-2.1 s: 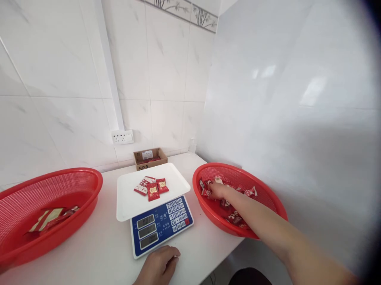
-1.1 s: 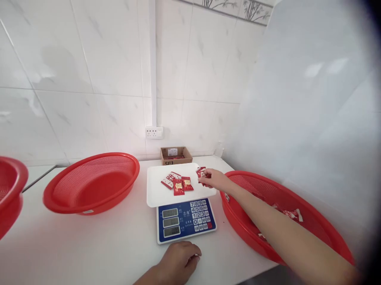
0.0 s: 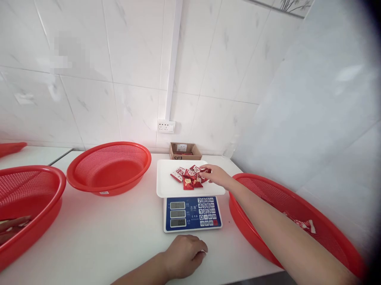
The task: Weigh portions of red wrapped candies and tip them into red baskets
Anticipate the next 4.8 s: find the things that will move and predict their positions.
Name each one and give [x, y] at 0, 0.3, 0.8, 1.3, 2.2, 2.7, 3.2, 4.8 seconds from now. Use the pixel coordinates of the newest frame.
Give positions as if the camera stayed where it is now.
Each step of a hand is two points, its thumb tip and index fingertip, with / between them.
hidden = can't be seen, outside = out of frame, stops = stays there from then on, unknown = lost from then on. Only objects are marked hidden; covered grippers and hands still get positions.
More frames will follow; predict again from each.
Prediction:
red wrapped candy: hidden hidden [200, 173] [204, 172] [187, 169] stops
left hand: [202, 254]/[208, 257] [203, 254]/[208, 256] [202, 255]/[208, 255] [202, 255]/[208, 255] [202, 254]/[207, 255] [202, 254]/[208, 257] [203, 246]/[209, 252] [202, 246]/[208, 251]
right hand: [200, 174]/[199, 169] [204, 172]/[204, 166] [203, 177]/[205, 163] [202, 172]/[202, 171] [193, 168]/[190, 168] [245, 201]/[240, 194] [243, 215]/[238, 208] [262, 220]/[254, 212]

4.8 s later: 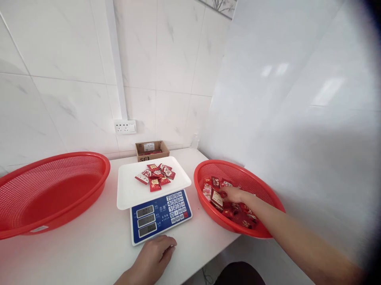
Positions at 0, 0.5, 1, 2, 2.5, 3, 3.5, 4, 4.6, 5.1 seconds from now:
red plastic mesh basket: [51, 193] [51, 193] [51, 193] [51, 193] [51, 193] [51, 193] [47, 194] [50, 202] stops
small red wrapped candy: hidden [217, 179] [174, 239] [180, 254] [182, 246] [181, 248] [181, 249] stops
handful of red and white candies: hidden hidden hidden hidden hidden hidden [145, 182] [145, 182] [149, 179] [135, 170]
left hand: [172, 246]/[178, 249] [171, 251]/[179, 252] [177, 253]/[179, 250] [186, 255]/[178, 267] [166, 198]/[165, 184] [169, 178]/[163, 167] [108, 178]/[98, 175] [149, 195]/[151, 169] [152, 186]/[155, 171] [140, 172]/[141, 166]
right hand: [223, 200]/[217, 194] [220, 179]/[213, 175] [175, 243]/[173, 233] [180, 246]/[181, 262] [185, 237]/[184, 250] [185, 238]/[183, 251] [184, 239]/[183, 252] stops

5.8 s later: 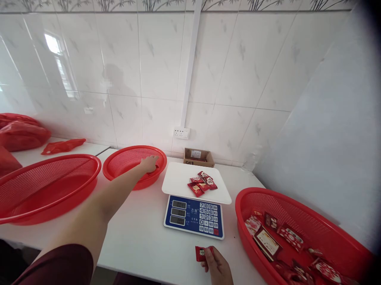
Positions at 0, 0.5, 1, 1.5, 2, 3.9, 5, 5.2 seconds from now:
small red wrapped candy: [201, 253] [201, 253] [200, 253] [200, 253] [200, 252] hidden [202, 185] [202, 185]
handful of red and white candies: [154, 167] [149, 174] stops
handful of red wrapped candies: [197, 187] [201, 188] [198, 186] [154, 155] [138, 173] stops
left hand: [159, 163]/[158, 159] [205, 200]/[211, 184] [205, 189]/[202, 181] [161, 153]/[157, 149] [202, 180]/[202, 170] [187, 257]/[192, 256] [184, 254]/[192, 255] [184, 253]/[192, 254]

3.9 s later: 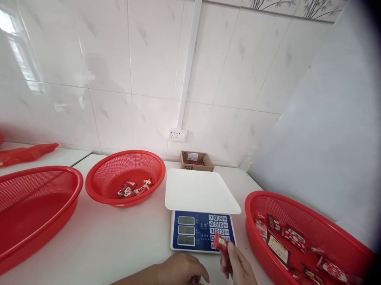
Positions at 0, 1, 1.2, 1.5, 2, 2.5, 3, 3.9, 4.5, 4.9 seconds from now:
handful of small red candies: hidden [311, 277] [309, 277] [311, 274] [298, 231] [254, 207] [208, 176] [204, 183] [201, 182] [208, 186]

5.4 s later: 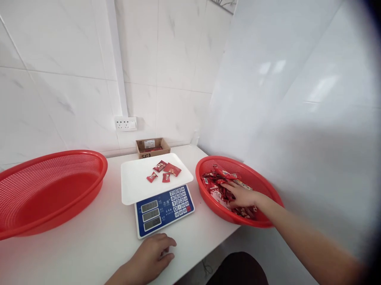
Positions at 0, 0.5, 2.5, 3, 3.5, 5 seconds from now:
red wrapped candy: hidden hidden hidden [223, 185] [180, 174] hidden
left hand: [170, 256]/[177, 249] [170, 254]/[176, 248] [170, 254]/[176, 247] [169, 256]/[176, 247] [170, 259]/[177, 248] [181, 185]/[171, 165]

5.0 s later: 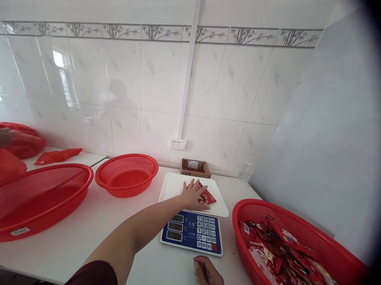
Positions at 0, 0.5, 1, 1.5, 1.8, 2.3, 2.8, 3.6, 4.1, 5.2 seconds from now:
handful of red wrapped candies: hidden [192, 195] [192, 195] [196, 198] [195, 195] [165, 170] [159, 172] [123, 185] stops
few red wrapped candies: hidden hidden hidden [206, 196] [206, 196] [206, 196] [206, 196] [209, 193] [161, 168] [132, 192]
left hand: [212, 211]/[208, 188] [197, 187]/[195, 178] [151, 184]/[150, 181] [200, 210]/[203, 188] [200, 203]/[200, 190] [169, 171]/[168, 170] [166, 174]/[163, 167] [215, 202]/[210, 191] [165, 170]/[161, 162] [198, 277]/[206, 274]

